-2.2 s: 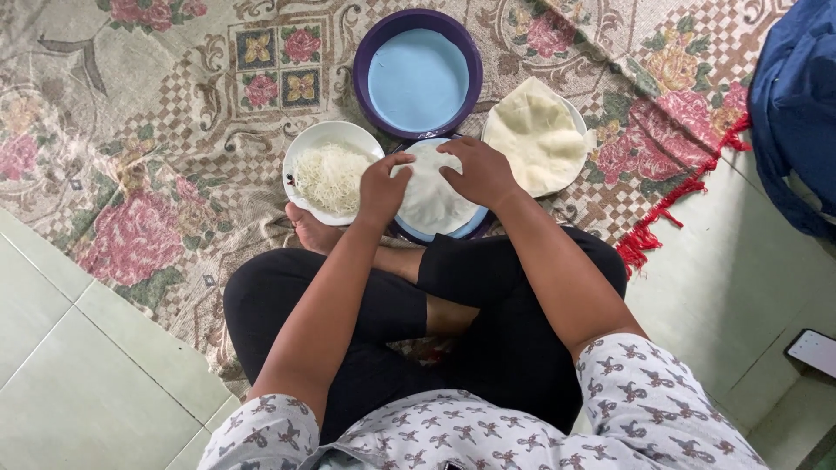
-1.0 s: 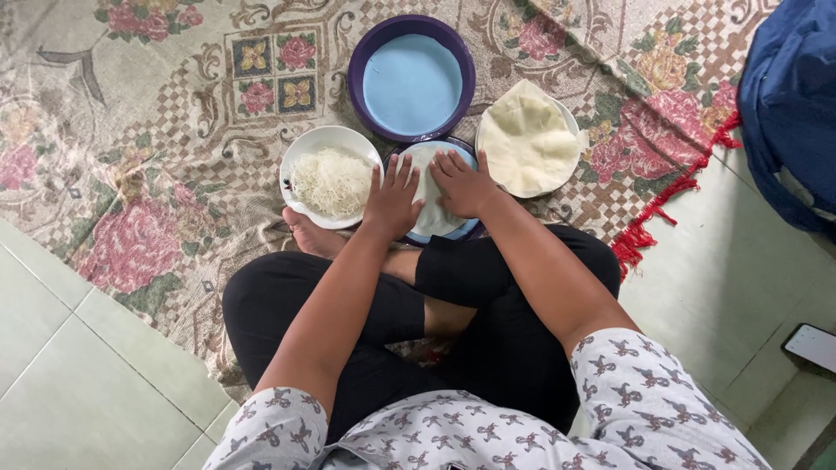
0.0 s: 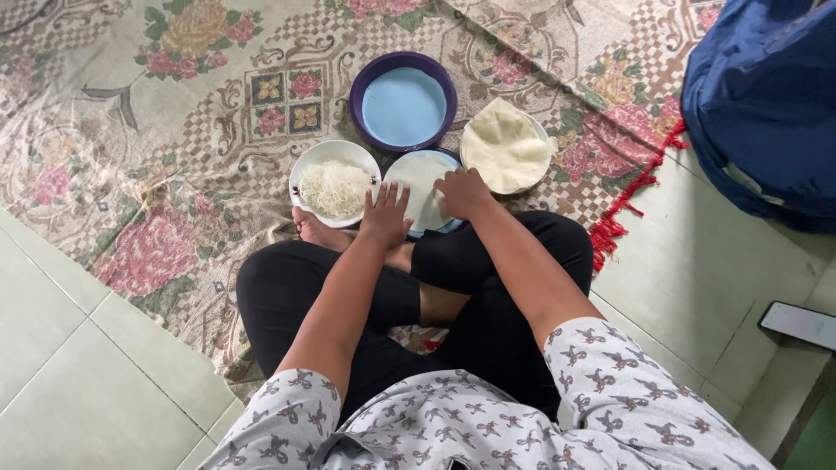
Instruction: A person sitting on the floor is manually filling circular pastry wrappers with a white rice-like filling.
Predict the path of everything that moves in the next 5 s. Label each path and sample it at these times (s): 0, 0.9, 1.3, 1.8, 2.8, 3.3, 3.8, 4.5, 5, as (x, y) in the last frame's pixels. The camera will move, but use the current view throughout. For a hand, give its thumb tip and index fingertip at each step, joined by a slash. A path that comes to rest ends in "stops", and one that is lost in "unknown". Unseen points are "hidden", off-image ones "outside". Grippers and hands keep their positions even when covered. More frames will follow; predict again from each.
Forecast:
left hand: (413, 218)/(406, 188) (409, 215)/(404, 201) (401, 223)/(401, 220) (402, 214)/(400, 196) (412, 200)/(406, 168) (413, 197)/(412, 172) (411, 197)/(405, 173) (417, 205)/(404, 181) (418, 216)/(403, 191)
right hand: (443, 199)/(440, 186) (448, 200)/(439, 180) (446, 216)/(434, 209) (456, 197)/(445, 186) (436, 203)/(428, 166) (431, 193)/(420, 168) (438, 194)/(434, 165) (442, 202)/(442, 174) (446, 214)/(445, 185)

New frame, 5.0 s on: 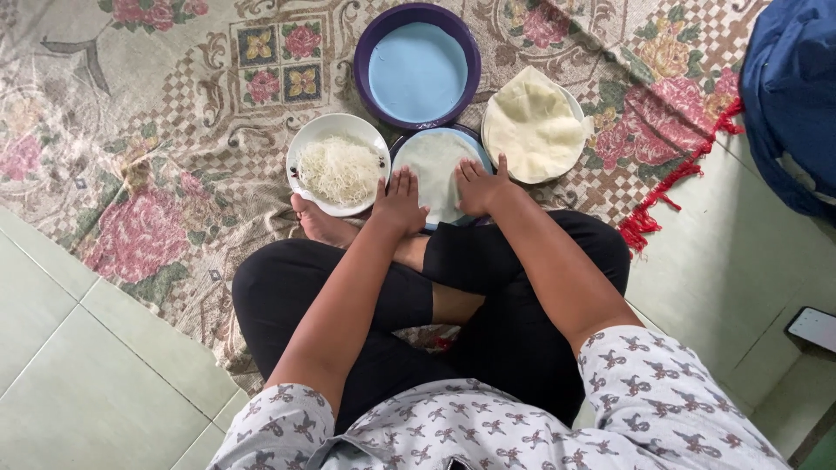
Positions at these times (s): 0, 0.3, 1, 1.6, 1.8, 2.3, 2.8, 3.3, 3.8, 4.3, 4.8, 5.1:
left hand: (428, 206)/(412, 176) (429, 219)/(416, 189) (425, 235)/(424, 212) (420, 229)/(422, 211) (418, 228)/(422, 206) (415, 216)/(420, 188) (423, 190)/(418, 159) (427, 193)/(422, 165) (424, 192)/(416, 163) (428, 193)/(416, 162) (421, 190)/(411, 159) (417, 188)/(406, 156)
right hand: (458, 202)/(458, 169) (459, 207)/(457, 182) (445, 236)/(450, 222) (455, 226)/(461, 220) (445, 227)/(449, 215) (450, 215)/(455, 187) (448, 196)/(453, 161) (450, 197)/(450, 156) (449, 204)/(449, 152) (449, 206)/(449, 152) (459, 177)/(475, 150) (464, 194)/(485, 167)

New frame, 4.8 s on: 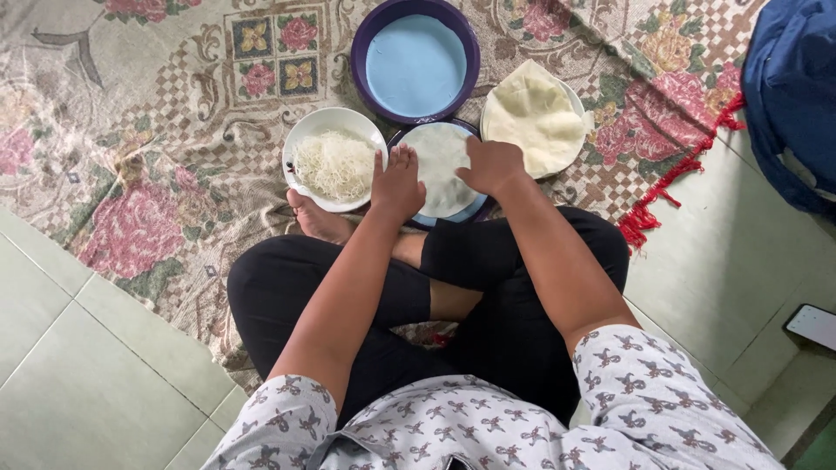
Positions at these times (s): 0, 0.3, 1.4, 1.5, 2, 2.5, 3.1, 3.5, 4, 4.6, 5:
left hand: (420, 183)/(410, 152) (416, 182)/(405, 150) (415, 175)/(408, 145) (415, 175)/(409, 146) (411, 170)/(408, 139) (402, 168)/(406, 153) (427, 195)/(410, 155) (429, 198)/(405, 158) (432, 205)/(402, 161) (431, 194)/(408, 153) (424, 185)/(416, 146)
right hand: (459, 171)/(475, 143) (464, 188)/(484, 160) (461, 189)/(474, 167) (457, 191)/(472, 167) (440, 197)/(434, 142) (444, 198)/(439, 145) (438, 198)/(441, 145) (441, 194)/(445, 144) (443, 192)/(446, 142) (436, 184)/(438, 135) (429, 175)/(423, 133)

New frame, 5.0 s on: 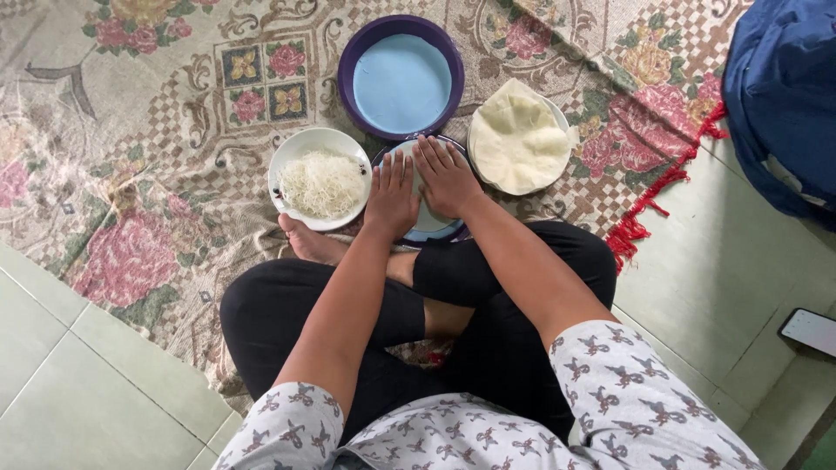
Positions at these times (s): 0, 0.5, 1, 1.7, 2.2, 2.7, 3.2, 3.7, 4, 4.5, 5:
left hand: (417, 197)/(408, 159) (418, 191)/(409, 155) (414, 191)/(407, 154) (428, 198)/(403, 165) (409, 237)/(393, 191) (422, 224)/(406, 185) (418, 238)/(402, 199) (423, 249)/(412, 217) (413, 243)/(410, 218) (413, 246)/(409, 219) (411, 250)/(412, 213)
right hand: (422, 188)/(415, 146) (421, 186)/(415, 148) (418, 183)/(416, 145) (428, 189)/(432, 151) (459, 205)/(460, 170) (445, 205)/(445, 170) (456, 212)/(455, 186) (443, 232)/(447, 217) (436, 233)/(446, 233) (435, 215)/(428, 209) (436, 219)/(426, 205)

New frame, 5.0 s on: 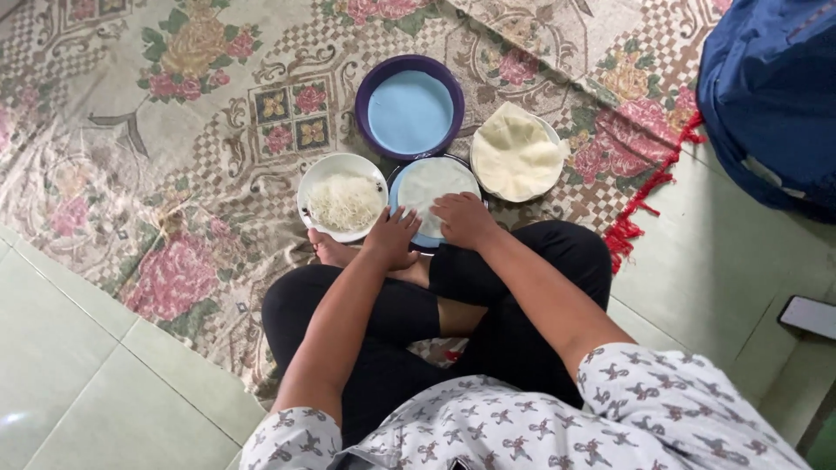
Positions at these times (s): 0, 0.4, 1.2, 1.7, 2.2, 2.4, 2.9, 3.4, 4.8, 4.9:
left hand: (419, 253)/(419, 219) (422, 247)/(415, 218) (430, 223)/(417, 194) (429, 221)/(412, 193) (423, 213)/(411, 190) (420, 205)/(408, 189) (410, 205)/(406, 193) (406, 203)/(402, 193) (416, 222)/(415, 212) (417, 222)/(416, 215)
right hand: (442, 223)/(432, 211) (441, 238)/(429, 214) (446, 216)/(452, 178) (447, 199)/(458, 162) (450, 187)/(453, 162) (454, 183)/(453, 164) (454, 185)/(448, 161) (451, 192)/(444, 160) (447, 211)/(459, 186) (448, 211)/(460, 189)

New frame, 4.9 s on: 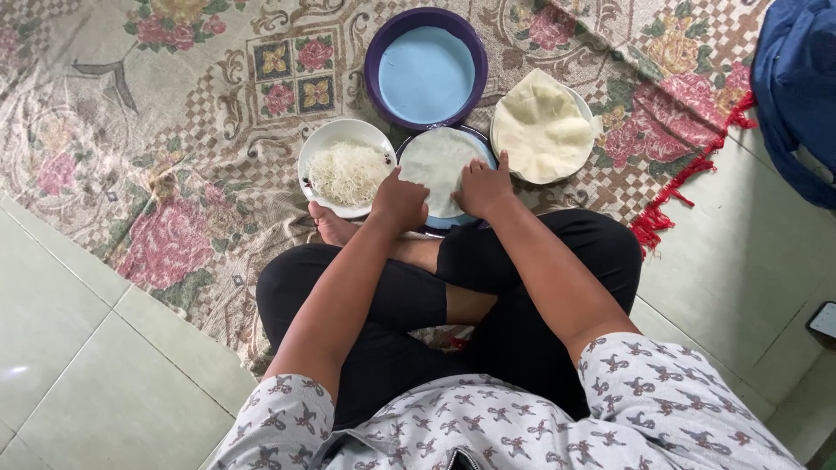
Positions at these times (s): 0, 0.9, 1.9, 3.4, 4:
left hand: (422, 203)/(421, 195) (422, 211)/(420, 209) (424, 212)/(420, 202) (428, 186)/(426, 151) (428, 191)/(426, 160)
right hand: (454, 192)/(468, 169) (449, 205)/(465, 208) (446, 213)/(457, 205) (446, 177)/(442, 145) (441, 187)/(431, 151)

